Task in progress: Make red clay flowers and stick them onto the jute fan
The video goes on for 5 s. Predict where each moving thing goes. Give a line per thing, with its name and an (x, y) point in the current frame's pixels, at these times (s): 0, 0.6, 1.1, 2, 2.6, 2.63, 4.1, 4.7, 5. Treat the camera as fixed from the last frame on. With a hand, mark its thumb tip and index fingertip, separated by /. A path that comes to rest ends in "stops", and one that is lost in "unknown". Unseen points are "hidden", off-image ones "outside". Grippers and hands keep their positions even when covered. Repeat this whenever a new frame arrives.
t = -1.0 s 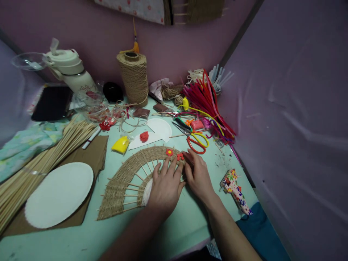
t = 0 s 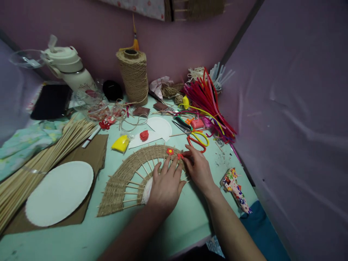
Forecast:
small red clay petal: hidden hidden hidden hidden hidden hidden (168, 138) (159, 177) (159, 173)
left hand: (184, 179)/(182, 163) (183, 178)/(183, 163) (182, 178)/(182, 163) (182, 178)/(182, 162) (143, 141)/(139, 134) (143, 138)/(138, 132) (149, 140)/(149, 136) (136, 148)/(163, 143) (129, 150)/(158, 141)
right hand: (185, 157)/(183, 145) (189, 156)/(188, 147) (192, 157)/(189, 151) (189, 168)/(184, 159) (154, 133)/(150, 128) (152, 132)/(148, 127) (163, 126)/(159, 127) (159, 180)/(157, 178) (158, 188)/(156, 166)

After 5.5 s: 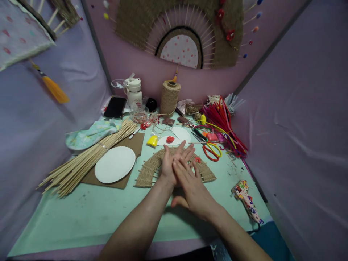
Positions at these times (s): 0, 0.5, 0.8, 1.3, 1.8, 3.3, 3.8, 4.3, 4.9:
small red clay petal: hidden hidden hidden (183, 164) hidden (189, 169) (200, 160) stops
left hand: (165, 142)/(186, 140) (162, 143)/(184, 139) (163, 142)/(185, 139) (166, 143)/(187, 140) (166, 144)/(187, 141) (172, 146)/(190, 145) (172, 147)/(185, 147) stops
right hand: (172, 194)/(177, 161) (171, 202)/(178, 164) (172, 201)/(180, 163) (176, 199)/(184, 160) (177, 205)/(184, 163) (194, 168)/(197, 159) (202, 161)/(203, 153) (201, 161)/(202, 152) (199, 166)/(198, 160)

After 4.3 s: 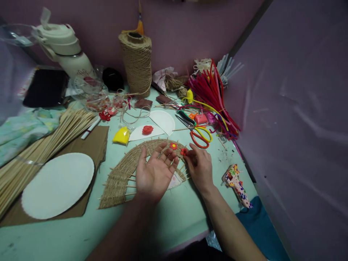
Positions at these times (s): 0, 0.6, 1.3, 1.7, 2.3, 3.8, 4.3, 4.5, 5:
bag of yellow clay: (122, 136) (122, 136) (122, 136) (122, 136) (122, 136) (128, 140) (138, 143) (142, 148) (149, 153)
left hand: (147, 147)/(163, 143) (149, 148)/(162, 144) (150, 148)/(163, 144) (156, 149)/(167, 145) (185, 165)/(186, 148) (123, 138)/(119, 124) (143, 148)/(138, 134) (145, 155)/(145, 136) (145, 160)/(152, 149)
right hand: (187, 155)/(188, 144) (186, 162)/(184, 154) (189, 163)/(186, 153) (193, 162)/(193, 149) (190, 158)/(190, 144) (163, 147)/(158, 141) (166, 148)/(160, 145) (168, 147)/(163, 144) (162, 152)/(163, 146)

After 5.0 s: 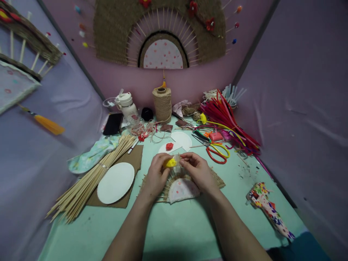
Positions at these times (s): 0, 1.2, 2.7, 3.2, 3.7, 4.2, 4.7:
bag of yellow clay: (171, 162) (173, 166) (160, 153) (149, 153) stops
small yellow clay ball: hidden hidden (186, 157) (178, 161) (175, 158) (170, 159) hidden
left hand: (168, 168)/(173, 159) (173, 168)/(176, 159) (160, 157)/(161, 148) (179, 158)/(183, 160) (174, 159)/(177, 158) (170, 158)/(172, 158) (169, 158)/(171, 157)
right hand: (180, 160)/(181, 157) (180, 165)/(176, 166) (185, 157)/(181, 154) (183, 160)/(177, 158) (178, 164)/(173, 153) (176, 165)/(173, 153) (184, 159)/(183, 152)

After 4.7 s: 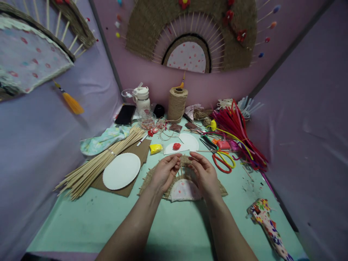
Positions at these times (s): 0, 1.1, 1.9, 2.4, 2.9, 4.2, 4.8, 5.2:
left hand: (179, 156)/(180, 155) (176, 154)/(175, 152) (175, 156)/(175, 151) (159, 147)/(174, 143) (154, 148)/(175, 143) (157, 151)/(177, 146) (159, 151)/(180, 147) (161, 151)/(183, 148)
right hand: (193, 160)/(191, 153) (192, 160)/(191, 155) (192, 161)/(189, 159) (177, 176)/(177, 156) (171, 190)/(174, 164) (170, 200)/(175, 168) stops

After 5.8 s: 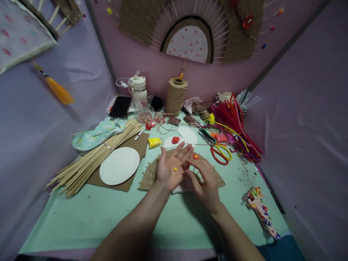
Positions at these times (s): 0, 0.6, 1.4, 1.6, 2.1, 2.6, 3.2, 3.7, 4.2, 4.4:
small yellow clay ball: (176, 169) (203, 166) (204, 160) (204, 161) (204, 161) (204, 161) (204, 161) hidden hidden hidden
left hand: (164, 145)/(183, 142) (171, 147)/(187, 146) (172, 148)/(186, 150) (172, 149)/(185, 150) (172, 149)/(184, 150) (174, 149)/(185, 149) (182, 151)/(184, 150) (197, 166)/(200, 162) (178, 140)/(174, 135) (176, 140)/(174, 137)
right hand: (188, 171)/(185, 162) (206, 166)/(209, 157) (208, 162)/(209, 153) (208, 165)/(207, 155) (208, 173)/(209, 160) (208, 173)/(208, 160) (247, 160)/(258, 150) (207, 148)/(206, 142) (213, 149)/(209, 146) (201, 146)/(198, 141)

